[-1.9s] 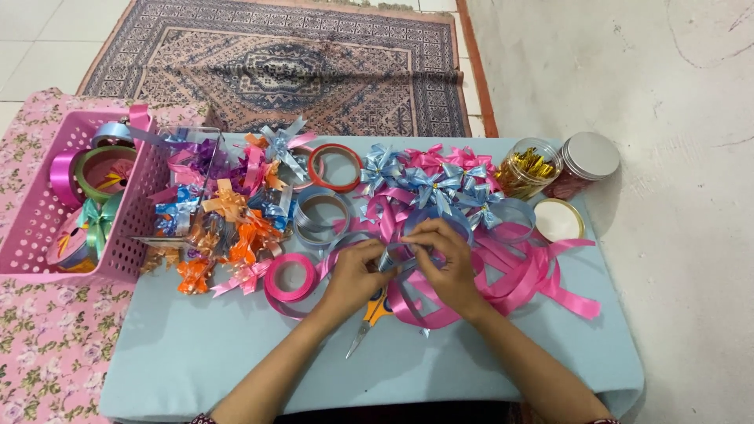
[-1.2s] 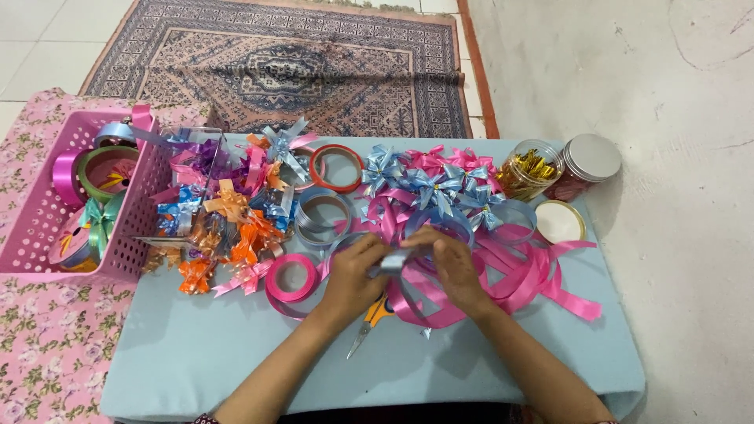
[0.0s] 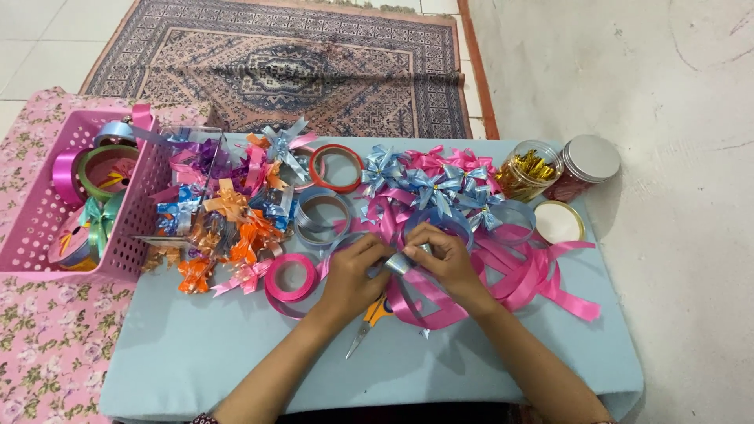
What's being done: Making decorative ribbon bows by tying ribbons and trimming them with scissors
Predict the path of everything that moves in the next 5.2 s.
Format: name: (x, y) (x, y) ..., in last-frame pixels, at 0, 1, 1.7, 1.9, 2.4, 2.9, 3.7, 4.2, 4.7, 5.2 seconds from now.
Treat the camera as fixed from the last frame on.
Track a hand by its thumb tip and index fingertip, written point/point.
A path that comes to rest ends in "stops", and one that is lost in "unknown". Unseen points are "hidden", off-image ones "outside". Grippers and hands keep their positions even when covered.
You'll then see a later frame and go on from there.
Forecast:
light blue satin ribbon: (399, 263) (395, 261) (396, 255) (395, 259) (400, 270) (401, 275) (389, 243) (394, 246) (399, 262) (403, 243)
left hand: (393, 261)/(397, 258) (398, 274)/(399, 252) (393, 260)/(394, 250) (392, 260)/(394, 252) (392, 275)/(397, 275) (394, 280)/(396, 276) (388, 248)/(385, 244) (390, 251)/(384, 245) (398, 263)/(395, 246) (383, 245)/(379, 254)
right hand: (404, 253)/(405, 257) (401, 251)/(401, 249) (401, 252)/(397, 245) (401, 256)/(399, 246) (399, 268)/(395, 259) (400, 271)/(394, 251) (399, 263)/(412, 202) (407, 274)/(408, 205) (399, 260)/(393, 238) (431, 233)/(435, 246)

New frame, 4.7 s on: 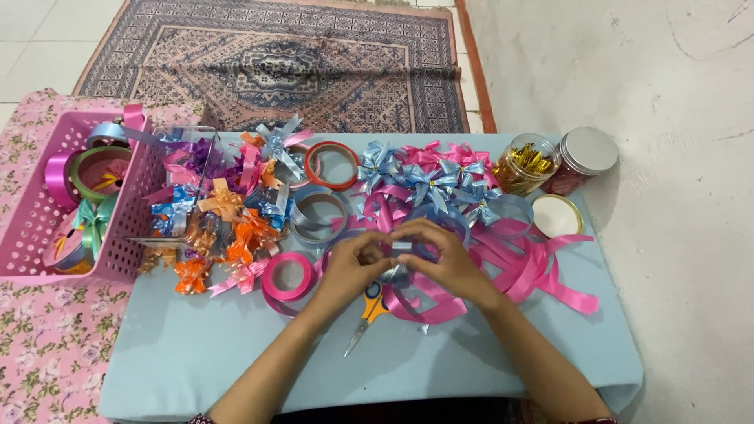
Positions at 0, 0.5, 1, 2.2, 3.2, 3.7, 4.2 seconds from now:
light blue satin ribbon: (397, 261) (401, 243) (402, 217) (391, 245) stops
left hand: (396, 263)/(393, 246) (382, 245)/(377, 254) (354, 228)/(364, 237) (393, 249)/(392, 255) (387, 249)/(382, 245) (392, 258)/(389, 249) (395, 267)/(393, 254)
right hand: (398, 260)/(391, 238) (429, 233)/(434, 245) (468, 202)/(473, 222) (401, 256)/(410, 247) (401, 260)/(402, 220) (399, 257)/(405, 218) (402, 250)/(401, 217)

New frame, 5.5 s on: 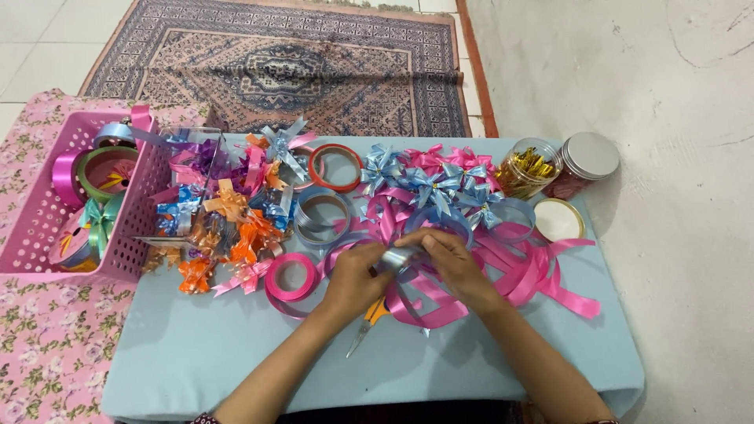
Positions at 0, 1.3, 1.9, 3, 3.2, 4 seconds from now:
light blue satin ribbon: (397, 258) (400, 267) (400, 275) (400, 279) (399, 280) (404, 292)
left hand: (391, 273)/(396, 261) (385, 272)/(402, 260) (392, 280)/(404, 269) (390, 285)/(399, 269) (387, 285)/(399, 269) (404, 284)/(405, 275)
right hand: (427, 236)/(400, 243) (411, 266)/(412, 267) (404, 267)/(403, 264) (405, 275)/(406, 268) (403, 276)/(404, 268) (408, 281)/(408, 273)

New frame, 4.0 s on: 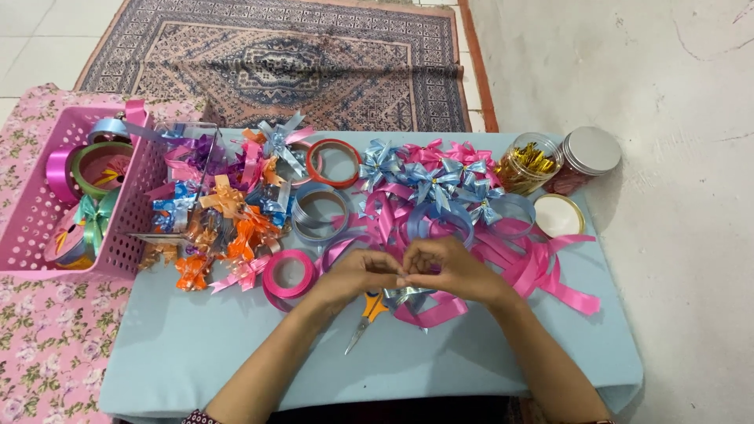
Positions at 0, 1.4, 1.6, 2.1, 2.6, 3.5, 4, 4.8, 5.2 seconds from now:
light blue satin ribbon: (403, 292) (405, 281) (406, 282) (397, 255) (403, 274) (401, 270) (402, 275) (392, 249) (391, 249)
left hand: (403, 285)/(404, 275) (398, 277)/(402, 273) (400, 280)/(402, 273) (391, 257)/(391, 249) (398, 275)/(401, 268) (398, 271)/(399, 265) (396, 279)/(396, 273) (387, 252)/(383, 244) (387, 251)/(383, 243)
right hand: (407, 282)/(407, 274) (418, 273)/(426, 274) (417, 272)/(424, 274) (408, 264)/(400, 237) (415, 259)/(428, 270) (407, 274)/(409, 262) (407, 279)/(406, 266) (520, 156)/(523, 153) (528, 172)/(526, 163)

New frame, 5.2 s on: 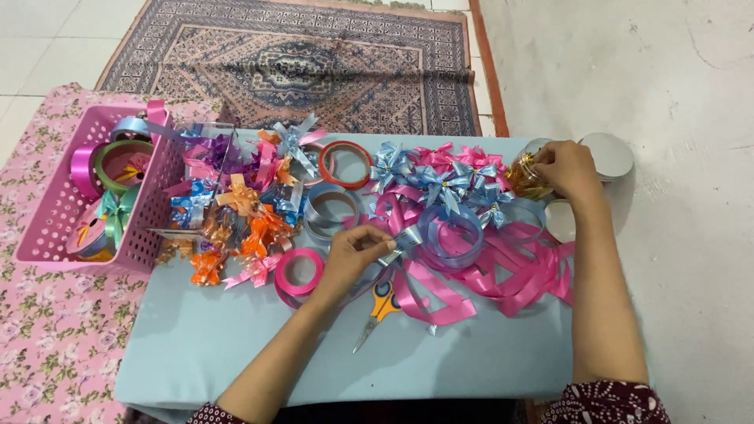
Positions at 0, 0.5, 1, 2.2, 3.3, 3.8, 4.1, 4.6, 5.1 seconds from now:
light blue satin ribbon: (401, 246) (400, 247) (401, 247) (403, 246) (395, 237) (386, 234) (388, 235) (394, 235) (398, 239)
gold twist tie: hidden hidden hidden (545, 151) (519, 156) (399, 248) (396, 251) (397, 245) (405, 245)
left hand: (397, 249)/(393, 241) (397, 248)/(393, 240) (398, 249)/(394, 241) (396, 248)/(393, 240) (393, 239)/(387, 233) (382, 230)/(377, 225) (382, 229)/(377, 224) (385, 235)/(380, 228) (395, 236)/(390, 229)
right hand: (540, 171)/(538, 163) (537, 163)/(533, 158) (547, 151)/(546, 147) (555, 145)/(556, 129) (528, 152)/(519, 145) (412, 255)/(405, 251) (403, 260)/(399, 254) (405, 253)/(403, 247) (409, 248)/(405, 241)

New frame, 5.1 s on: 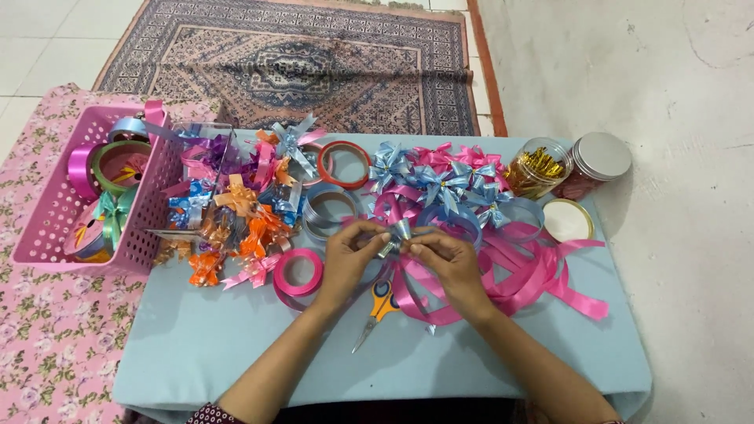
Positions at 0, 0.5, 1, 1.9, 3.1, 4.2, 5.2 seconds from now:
light blue satin ribbon: (396, 239) (390, 239) (400, 243) (405, 247) stops
left hand: (393, 237)/(388, 229) (384, 234)/(380, 226) (397, 243)/(393, 237) (399, 246)/(396, 243) stops
right hand: (407, 248)/(404, 241) (401, 259)/(397, 251) (403, 253)/(404, 238) (404, 255)/(405, 245) (406, 254)/(414, 257) (413, 263)/(413, 254) (406, 262)/(404, 241)

